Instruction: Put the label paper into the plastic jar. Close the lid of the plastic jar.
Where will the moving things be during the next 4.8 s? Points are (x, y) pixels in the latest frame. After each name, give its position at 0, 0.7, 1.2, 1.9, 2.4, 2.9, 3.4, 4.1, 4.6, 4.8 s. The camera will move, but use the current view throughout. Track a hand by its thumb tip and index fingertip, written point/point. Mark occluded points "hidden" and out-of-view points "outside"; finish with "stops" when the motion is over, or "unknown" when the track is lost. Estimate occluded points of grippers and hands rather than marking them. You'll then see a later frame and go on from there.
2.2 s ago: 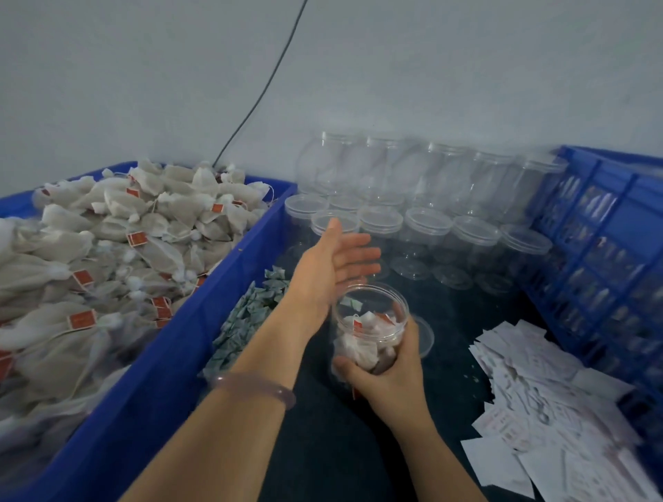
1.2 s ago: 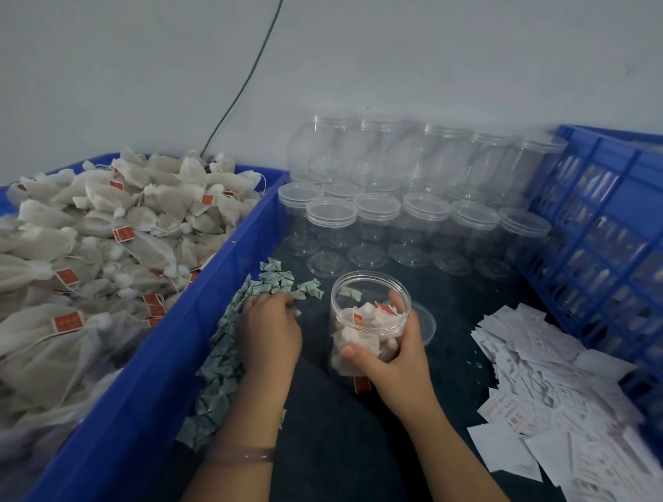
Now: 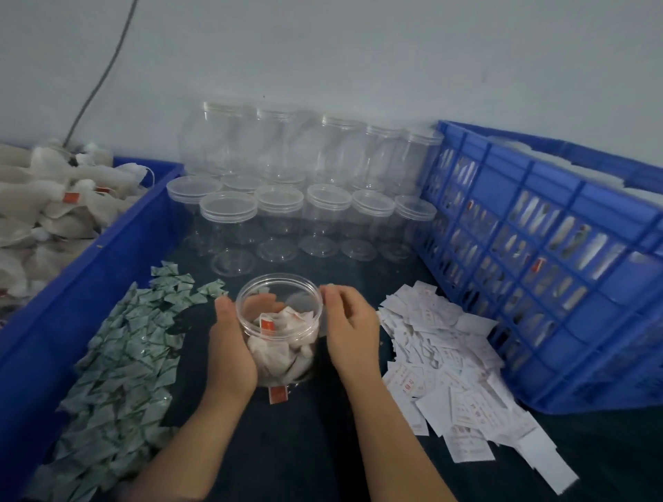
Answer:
clear round jar lid: (317, 313) (317, 313) (317, 313) (317, 313) (317, 313) hidden hidden (308, 306) (296, 272) (273, 290)
white label paper: hidden hidden (401, 313) (352, 274) (281, 311) (278, 321) (278, 325) (283, 320) (284, 321) hidden
left hand: (226, 285)/(274, 299) (227, 295)/(280, 302) (230, 291)/(280, 301) (227, 289)/(282, 300) (231, 294)/(285, 300) (239, 292)/(288, 299) (233, 296)/(286, 300) (226, 293)/(273, 295) (224, 294)/(274, 300) (220, 291)/(279, 296)
right hand: (329, 287)/(316, 300) (409, 328)/(400, 301) (410, 314)/(405, 305) (360, 279)/(357, 266) (295, 297)/(284, 294) (310, 303)/(279, 319) (313, 291)/(268, 308) (312, 317)/(338, 280) (321, 288)/(310, 275) (299, 309)/(292, 281)

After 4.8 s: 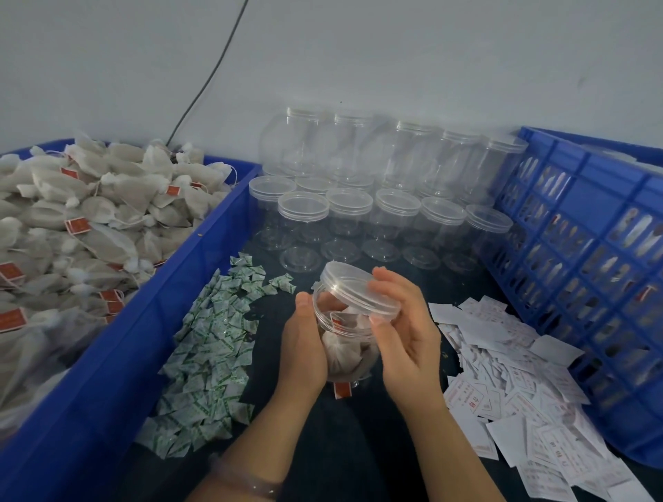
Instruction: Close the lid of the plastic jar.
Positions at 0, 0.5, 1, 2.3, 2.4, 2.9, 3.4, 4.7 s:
clear plastic jar: (348, 334) (349, 333) (349, 334) (350, 336) (350, 336) (356, 336) (371, 327) (367, 324)
clear round jar lid: (359, 290) (350, 295) (350, 297) (352, 303) (352, 303) (361, 303) (378, 301) (373, 299)
left hand: (298, 285)/(351, 296) (296, 295)/(351, 300) (295, 294)/(349, 305) (289, 295)/(344, 300) (290, 297)/(344, 301) (308, 290)/(364, 297) (387, 377)/(364, 297) (388, 346)/(369, 300)
right hand: (376, 311)/(371, 282) (345, 323)/(349, 297) (341, 325)/(352, 299) (379, 312)/(394, 274) (369, 315)/(389, 271) (331, 338)/(376, 270) (350, 333)/(376, 280) (339, 327)/(370, 287)

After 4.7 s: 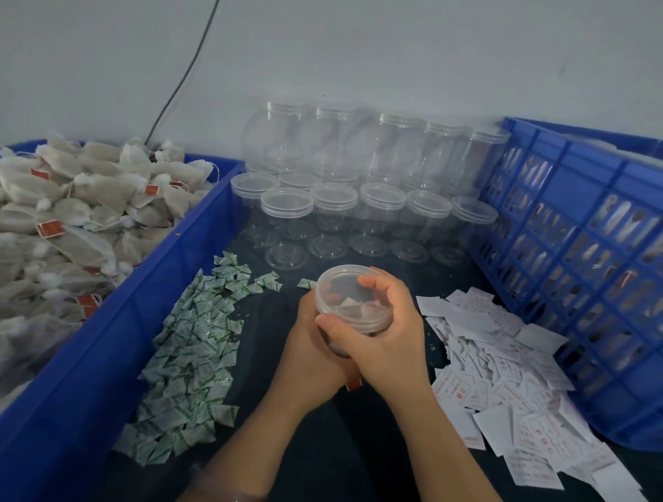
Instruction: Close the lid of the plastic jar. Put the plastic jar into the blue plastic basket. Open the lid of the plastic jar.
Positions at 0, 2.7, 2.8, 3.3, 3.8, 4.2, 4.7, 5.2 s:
clear plastic jar: (351, 320) outside outside outside outside outside hidden hidden
clear round jar lid: (355, 294) outside outside outside outside hidden hidden hidden
left hand: (373, 341)/(354, 295) outside outside outside outside outside outside (481, 107)/(510, 85)
right hand: (320, 324)/(352, 282) outside outside outside outside outside outside outside

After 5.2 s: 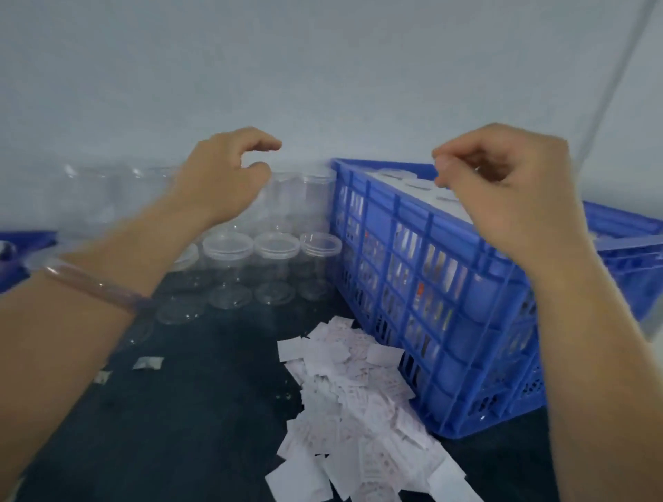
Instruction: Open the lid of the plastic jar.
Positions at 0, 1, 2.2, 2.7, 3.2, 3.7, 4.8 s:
clear plastic jar: hidden (127, 308) (116, 430) (121, 428) (129, 421) (141, 420) (139, 412)
clear round jar lid: hidden (114, 270) (114, 379) (115, 380) (127, 373) (117, 376) (103, 409)
left hand: (259, 163)/(283, 142) (153, 286)/(96, 249) (157, 415)/(80, 330) (147, 413)/(82, 329) (138, 408)/(91, 331) (140, 412)/(83, 329) (75, 395)/(79, 381)
right hand: (438, 156)/(429, 159) (143, 326)/(177, 274) (62, 455)/(120, 348) (72, 457)/(125, 353) (82, 456)/(140, 353) (83, 459)/(173, 335) (89, 464)/(165, 337)

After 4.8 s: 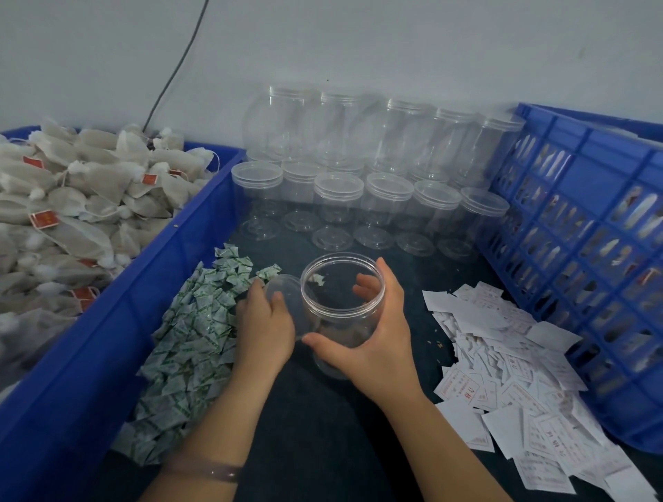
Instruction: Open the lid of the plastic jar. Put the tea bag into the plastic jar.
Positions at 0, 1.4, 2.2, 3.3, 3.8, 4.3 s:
clear plastic jar: (342, 317) (324, 332) (258, 329) hidden (234, 339) (231, 346)
clear round jar lid: (287, 305) (256, 312) hidden hidden hidden hidden
white tea bag with red tag: hidden hidden hidden hidden (128, 209) (227, 308)
left hand: (274, 288)/(271, 278) (264, 268)/(324, 281) (186, 132)/(212, 109) (128, 297)/(130, 286) (157, 209)/(162, 190) (245, 286)/(252, 264)
right hand: (302, 344)/(368, 258) (360, 290)/(322, 282) (265, 309)/(263, 284) unknown

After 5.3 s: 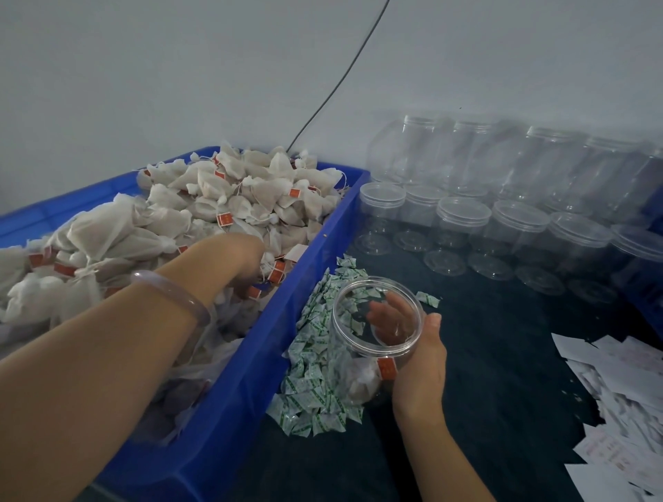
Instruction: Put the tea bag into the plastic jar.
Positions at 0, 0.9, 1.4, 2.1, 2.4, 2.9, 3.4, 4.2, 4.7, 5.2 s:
white tea bag with red tag: hidden (358, 223) (353, 349) stops
white tea bag with red tag: hidden hidden hidden hidden hidden (341, 218) (380, 344) stops
white tea bag with red tag: hidden hidden hidden hidden hidden hidden hidden hidden (275, 259) (260, 272)
left hand: (243, 293)/(242, 281) (317, 152)/(319, 157) (301, 245)/(302, 252) (238, 296)/(230, 282) (234, 280)/(232, 276) (327, 198)/(325, 182) (317, 221)/(332, 220) (240, 276)/(239, 278) (284, 194)/(286, 201) (277, 209)/(271, 214)

